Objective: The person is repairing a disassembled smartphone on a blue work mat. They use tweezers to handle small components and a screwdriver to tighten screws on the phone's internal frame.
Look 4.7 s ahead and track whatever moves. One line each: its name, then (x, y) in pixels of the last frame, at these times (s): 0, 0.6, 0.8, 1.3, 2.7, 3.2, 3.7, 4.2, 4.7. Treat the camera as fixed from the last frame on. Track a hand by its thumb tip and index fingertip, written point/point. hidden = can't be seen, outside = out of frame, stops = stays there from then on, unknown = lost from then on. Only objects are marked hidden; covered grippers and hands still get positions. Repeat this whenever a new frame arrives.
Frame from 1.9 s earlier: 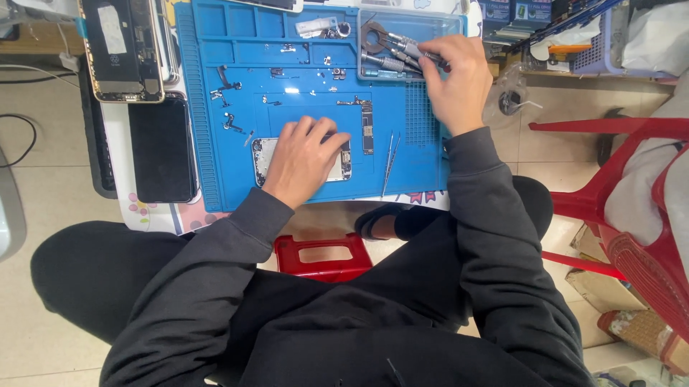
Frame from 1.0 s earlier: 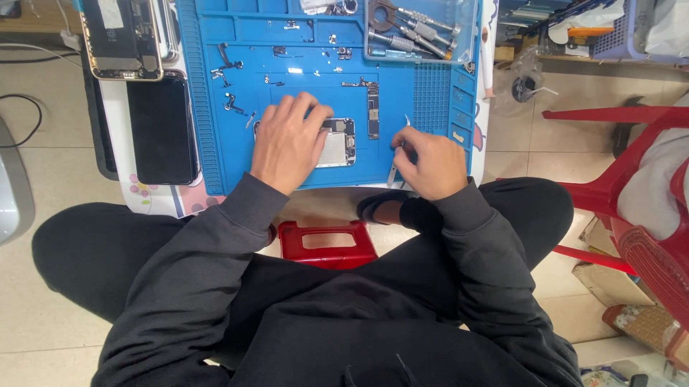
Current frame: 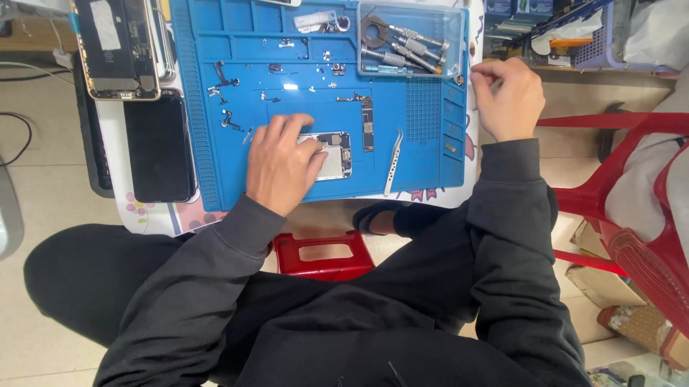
tiny metal phone component: hidden (458, 82) (473, 72) (334, 150) (319, 143) stops
left hand: (323, 151)/(315, 150) (319, 140)/(315, 139) (324, 144)/(320, 140) (328, 144)/(336, 144) (303, 141)/(304, 137) (306, 149)/(306, 139) (308, 148)/(307, 146) (312, 145)/(307, 145) (312, 153)/(305, 139)
right hand: (476, 76)/(473, 70) (462, 84)/(464, 81) (476, 75)/(475, 72) (346, 153)/(335, 155) (328, 143)/(330, 143) stops

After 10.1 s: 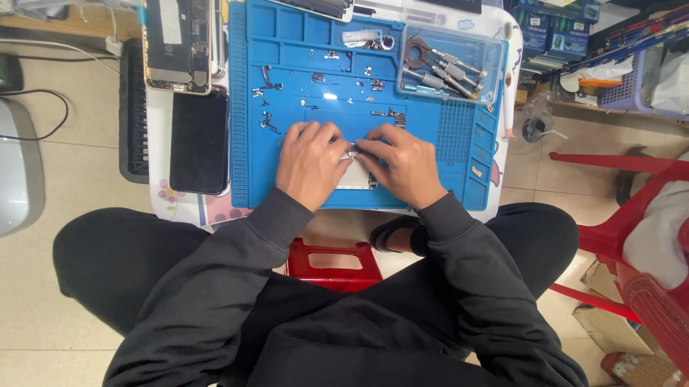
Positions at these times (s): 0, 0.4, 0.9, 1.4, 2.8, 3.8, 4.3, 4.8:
left hand: (350, 162)/(346, 151) (346, 155)/(345, 153) (344, 161)/(345, 159) (349, 161)/(348, 158) (349, 183)/(355, 162) stops
right hand: (360, 152)/(360, 147) (358, 155)/(362, 148) (359, 160)/(366, 153) (366, 156)/(364, 147) (365, 156)/(365, 148) (374, 155)/(371, 155) (373, 154)/(370, 153) (367, 153)/(359, 156)

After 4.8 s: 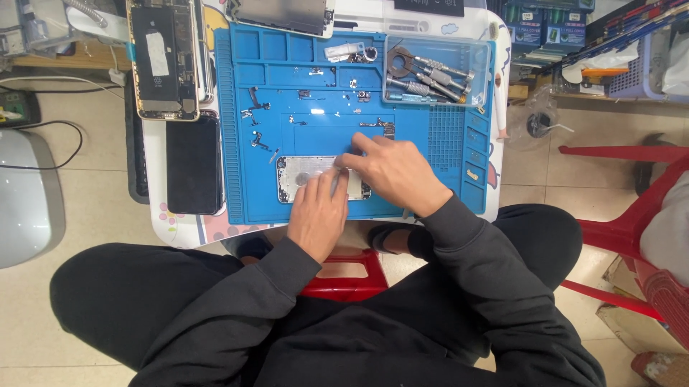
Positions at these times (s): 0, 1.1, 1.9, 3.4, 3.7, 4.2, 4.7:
curved metal tweezers: hidden (408, 202) (425, 175) (441, 128) (442, 134) (397, 176) (397, 172)
left hand: (344, 196)/(346, 171) (341, 196)/(348, 172) (346, 197)/(351, 172) (358, 194)/(353, 179) (356, 188)/(356, 170) (353, 182)/(354, 171) (350, 182)/(352, 178)
right hand: (354, 164)/(347, 166) (362, 168)/(345, 162) (423, 168)/(433, 161) (420, 112)/(420, 112) (417, 119)/(413, 122) (372, 176)/(368, 181) (372, 173)/(368, 177)

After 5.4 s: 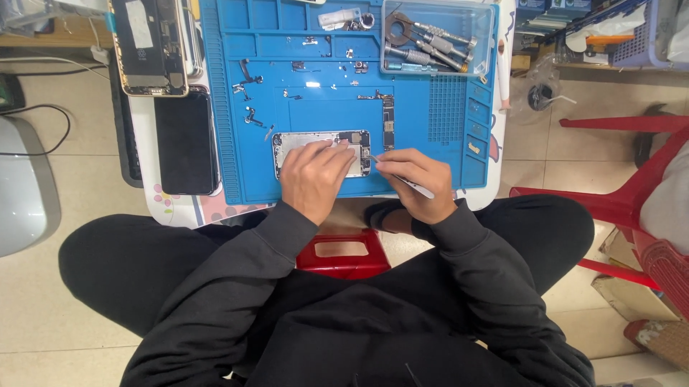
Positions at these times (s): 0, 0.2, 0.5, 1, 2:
curved metal tweezers: (405, 180) (392, 181) stops
right hand: (380, 165)/(371, 164) (377, 169)/(364, 172) (377, 169)/(360, 173) (376, 174)/(363, 176) (373, 169)/(366, 169)

